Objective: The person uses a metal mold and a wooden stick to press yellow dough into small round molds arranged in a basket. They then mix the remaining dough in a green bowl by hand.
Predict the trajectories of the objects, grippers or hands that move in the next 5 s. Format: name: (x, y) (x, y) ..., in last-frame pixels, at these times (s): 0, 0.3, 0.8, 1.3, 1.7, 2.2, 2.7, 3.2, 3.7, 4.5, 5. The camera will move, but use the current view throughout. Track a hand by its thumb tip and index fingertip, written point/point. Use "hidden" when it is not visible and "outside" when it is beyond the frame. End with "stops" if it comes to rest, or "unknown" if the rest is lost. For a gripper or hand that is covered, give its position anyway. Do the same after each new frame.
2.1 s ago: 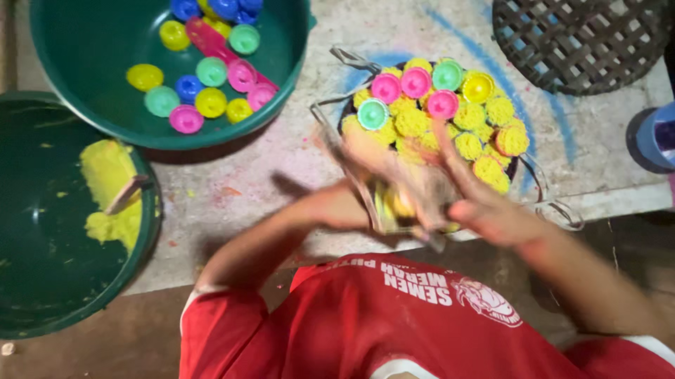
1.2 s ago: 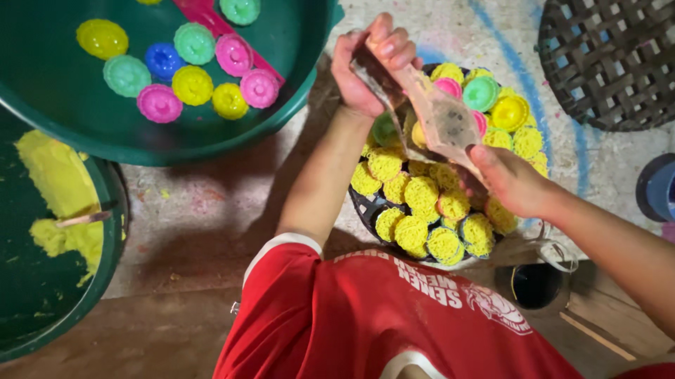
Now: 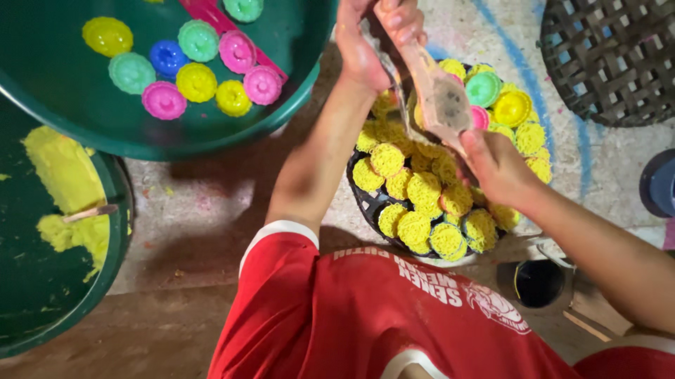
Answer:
wooden press plunger with white piston: (443, 101) (452, 94) (494, 81) (452, 72) (441, 67) (436, 62) (468, 42) (495, 30) (313, 365) outside outside
dough press base with brass tube: (413, 116) (422, 106) (461, 84) (429, 96) (422, 91) (417, 82) (440, 57) (456, 37) (275, 319) outside outside
wooden stick: (90, 213) (90, 213) (90, 213) (90, 213) (90, 213) (90, 213) (90, 213) (90, 213) (90, 213) (90, 213) (61, 206)
left hand: outside/(388, 15) outside/(398, 12) (376, 104)/(384, 60) outside outside/(379, 2) outside (390, 17)/(393, 25) (362, 117)/(396, 64) (262, 274)/(283, 234) outside outside
right hand: (474, 130)/(464, 162) (480, 128)/(462, 144) (511, 127)/(474, 131) (477, 93)/(464, 130) (462, 88)/(465, 108) (460, 88)/(465, 101) (489, 80)/(474, 108) (501, 88)/(476, 114) outside/(315, 282) outside (127, 184)/(130, 165)

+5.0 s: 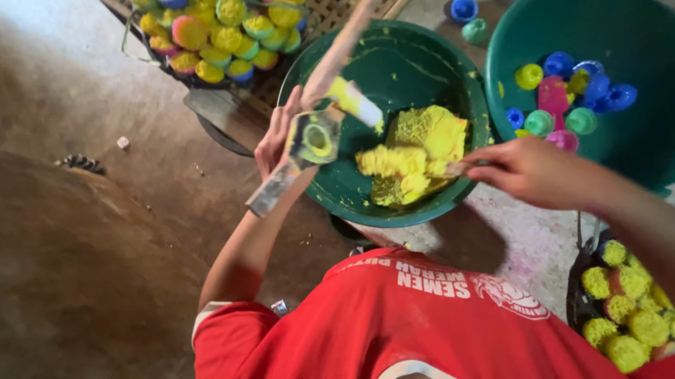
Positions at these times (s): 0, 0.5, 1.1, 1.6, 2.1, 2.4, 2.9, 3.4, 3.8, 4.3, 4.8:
wooden press plunger with white piston: (329, 84) (422, 124) (409, 107) (405, 95) (362, 48) (339, 31) (355, 35) (644, 289) outside outside outside
dough press base with brass tube: (313, 139) (358, 170) (353, 161) (356, 152) (335, 119) (348, 113) (314, 97) (491, 244) (589, 324) outside outside
wooden stick: (438, 166) (494, 166) (483, 158) (485, 171) (390, 151) (405, 123) (399, 157) stops
left hand: (324, 134)/(307, 94) (377, 177)/(382, 138) (378, 168)/(380, 120) (371, 166)/(373, 112) (359, 111)/(342, 71) (362, 116)/(347, 70) (345, 111)/(342, 90) (503, 273)/(518, 247) (593, 365)/(633, 352) outside outside
right hand: (472, 176)/(460, 168) (416, 176)/(404, 159) (399, 159)/(401, 151) (414, 175)/(413, 163) (406, 163)/(396, 132) (420, 147)/(414, 127) (433, 155)/(441, 108) (638, 297)/(644, 232) outside outside outside

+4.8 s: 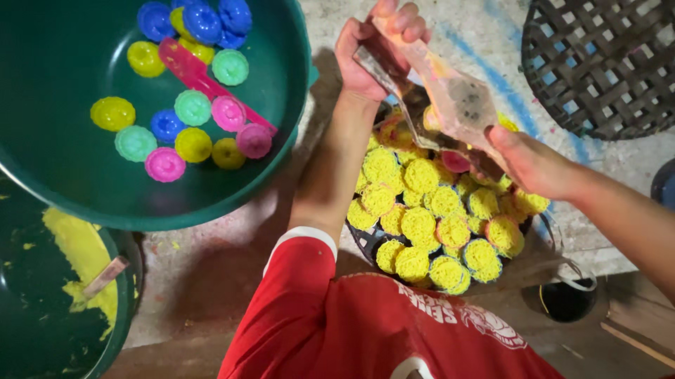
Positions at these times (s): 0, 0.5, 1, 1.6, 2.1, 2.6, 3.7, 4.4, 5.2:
wooden press plunger with white piston: (456, 103) (451, 101) (469, 101) (541, 94) (496, 104) (473, 105) (482, 97) (531, 102) (488, 113)
dough press base with brass tube: (420, 118) (419, 119) (431, 114) (492, 102) (458, 118) (443, 116) (453, 116) (499, 106) (468, 130)
left hand: (365, 27)/(390, 13) (361, 14)/(387, 20) outside/(423, 9) (405, 124)/(416, 79) outside/(434, 13) outside/(420, 14) outside/(432, 9) (401, 113)/(411, 72) (429, 26)/(424, 51)
right hand: (498, 128)/(461, 149) (481, 134)/(457, 165) (507, 138)/(462, 153) (563, 148)/(498, 147) (525, 134)/(498, 167) (493, 138)/(480, 159) (499, 131)/(486, 155) (546, 143)/(511, 161) (512, 136)/(510, 157)

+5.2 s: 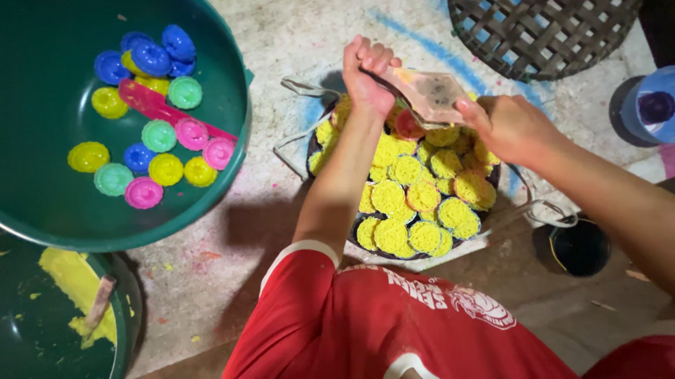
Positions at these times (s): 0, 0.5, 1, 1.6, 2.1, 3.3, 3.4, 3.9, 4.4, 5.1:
wooden press plunger with white piston: (432, 93) (438, 85) (464, 71) (381, 263) outside outside outside outside outside outside
dough press base with brass tube: (420, 114) (427, 106) (446, 91) (389, 233) outside outside outside outside outside outside
wooden stick: (100, 302) (100, 302) (100, 302) (100, 302) (100, 302) (78, 269) (104, 275) (146, 316) (73, 304) (18, 342)
left hand: (355, 37)/(359, 58) (360, 28)/(366, 49) (407, 88)/(414, 85) (414, 279)/(453, 244) outside outside outside outside outside outside
right hand: (456, 106)/(471, 127) (467, 99)/(482, 113) (493, 95)/(496, 116) (446, 309)/(474, 247) outside (64, 299)/(67, 288) (80, 297)/(80, 284) (135, 327)/(126, 318) (34, 336)/(61, 314) outside

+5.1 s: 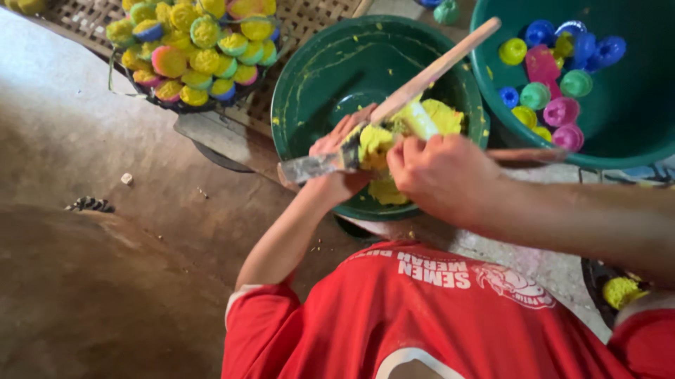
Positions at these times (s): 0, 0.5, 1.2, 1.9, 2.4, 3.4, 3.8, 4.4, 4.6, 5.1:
wooden press plunger with white piston: (413, 91) (405, 89) (316, 26) (278, 15) (554, 152) outside outside outside outside outside
dough press base with brass tube: (364, 149) (361, 151) (309, 108) (274, 89) (432, 183) outside outside outside outside outside
wooden stick: (490, 156) (481, 171) (387, 137) (370, 140) (399, 117) stops
left hand: (377, 171)/(374, 118) (375, 167)/(369, 116) (334, 109)/(317, 70) (301, 92)/(292, 74) (439, 215)/(453, 191) outside outside outside outside outside
right hand: (417, 165)/(412, 147) (416, 172)/(413, 157) (407, 156)/(394, 131) (399, 156)/(391, 133) (617, 152)/(588, 65) outside outside outside outside outside

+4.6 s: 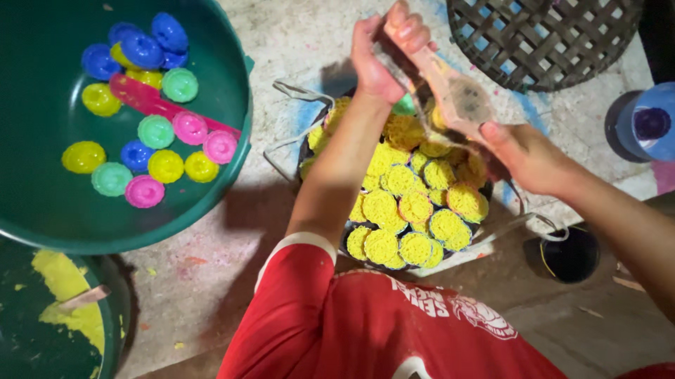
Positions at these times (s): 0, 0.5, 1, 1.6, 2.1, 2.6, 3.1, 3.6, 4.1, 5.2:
wooden press plunger with white piston: (460, 99) (475, 99) (451, 107) (423, 93) (426, 93) (432, 81) (433, 68) (487, 57) (353, 235) outside
dough press base with brass tube: (430, 116) (441, 106) (423, 124) (405, 113) (407, 112) (415, 104) (414, 89) (460, 68) (340, 258) outside
left hand: (374, 15)/(395, 24) (397, 103)/(409, 89) (358, 34)/(406, 26) (335, 4)/(353, 33) outside/(358, 29) outside/(360, 16) outside/(373, 0) (396, 95)/(398, 53) (347, 216)/(360, 157) outside
right hand: (485, 127)/(477, 163) (500, 140)/(478, 157) (491, 134)/(457, 161) (452, 113)/(458, 146) (451, 113)/(457, 144) (453, 102)/(460, 127) (463, 93)/(466, 107) (507, 94)/(492, 120) (413, 257)/(442, 199) (119, 323)/(78, 340)

